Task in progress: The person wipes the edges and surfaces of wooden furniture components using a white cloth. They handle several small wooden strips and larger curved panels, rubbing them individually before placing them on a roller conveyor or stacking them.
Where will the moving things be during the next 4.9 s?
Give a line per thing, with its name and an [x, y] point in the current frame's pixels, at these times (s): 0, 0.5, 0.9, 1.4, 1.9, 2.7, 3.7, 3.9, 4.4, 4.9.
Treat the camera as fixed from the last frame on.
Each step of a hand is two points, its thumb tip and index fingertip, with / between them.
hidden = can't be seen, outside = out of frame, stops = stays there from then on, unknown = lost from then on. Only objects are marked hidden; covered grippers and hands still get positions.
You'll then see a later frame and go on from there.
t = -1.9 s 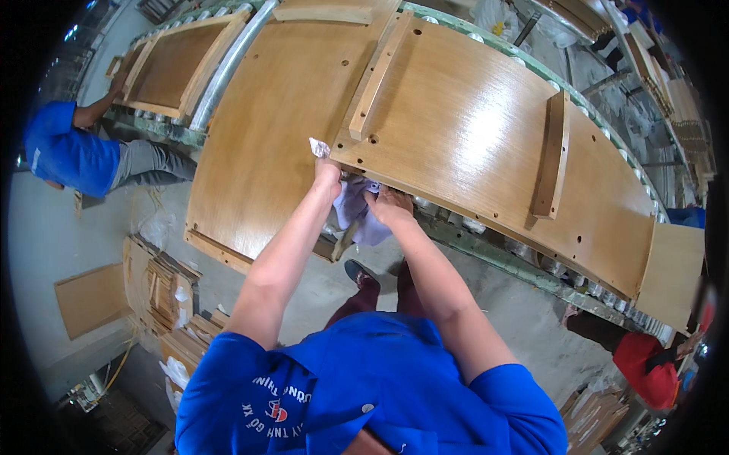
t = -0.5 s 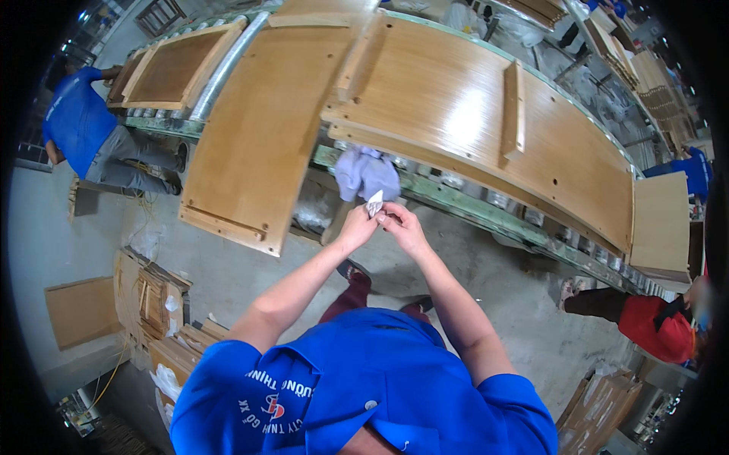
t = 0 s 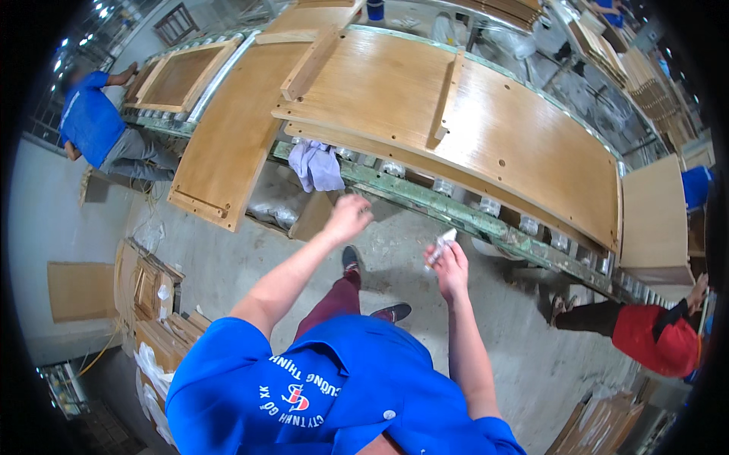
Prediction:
small white cloth: [441, 247] [476, 236] [540, 207] [583, 251] [606, 267] [597, 255] [628, 243] [624, 225] [618, 176] [607, 163]
left hand: [370, 214]/[367, 204] [335, 153]/[330, 150] [352, 182]/[359, 173] [570, 261]/[564, 264] [596, 282]/[589, 280] [588, 261]/[583, 261] [597, 215]/[588, 216] [582, 200]/[583, 191] [579, 198]/[581, 191] [568, 192]/[571, 185]
right hand: [445, 247]/[438, 241] [481, 246]/[478, 235] [543, 215]/[536, 197] [590, 255]/[581, 236] [604, 274]/[603, 263] [594, 262]/[591, 248] [627, 247]/[625, 241] [625, 228]/[623, 223] [620, 178]/[617, 174] [611, 165]/[607, 163]

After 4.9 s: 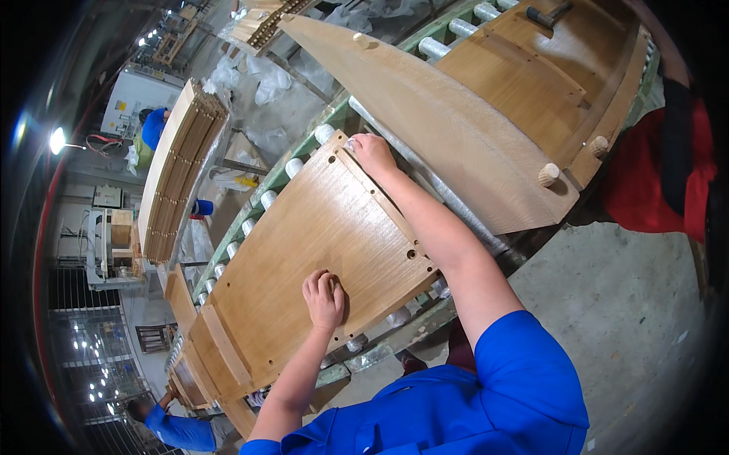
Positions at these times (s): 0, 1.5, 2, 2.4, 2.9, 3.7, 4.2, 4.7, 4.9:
small white cloth: [350, 144] [413, 214] [439, 239] [373, 154] [346, 130] [353, 132] [389, 165] [397, 176] [408, 186]
right hand: [352, 139]/[352, 138] [416, 216]/[420, 216] [444, 232]/[441, 229] [379, 153]/[374, 147] [344, 127]/[346, 121] [350, 128]/[355, 125] [385, 161]/[390, 159] [395, 171]/[400, 170] [405, 181]/[410, 179]

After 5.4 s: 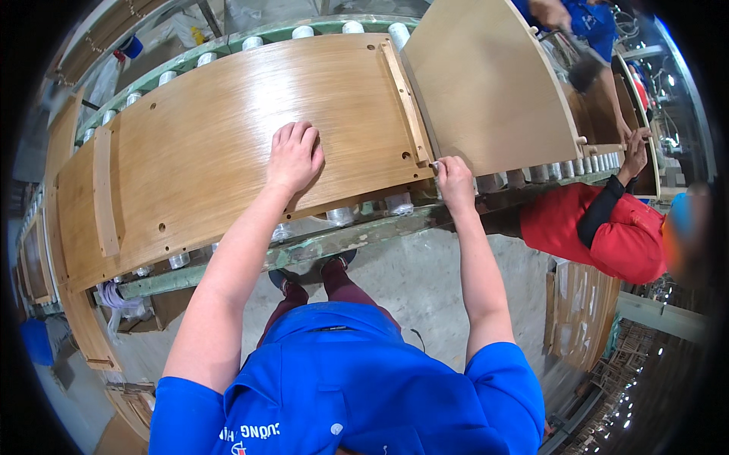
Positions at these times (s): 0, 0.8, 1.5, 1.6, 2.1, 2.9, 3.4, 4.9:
small white cloth: [435, 165] [386, 178] [131, 168] [123, 141] [118, 183] [121, 254] [126, 178] [123, 168]
left hand: [319, 146]/[315, 133] [268, 197]/[266, 189] [96, 235]/[89, 230] stops
right hand: [440, 162]/[441, 163] [395, 176]/[391, 170] [125, 161]/[128, 156] [119, 139]/[123, 135] [109, 142]/[112, 143] [123, 253]/[124, 251] [124, 173]/[124, 169] [122, 165]/[125, 163]

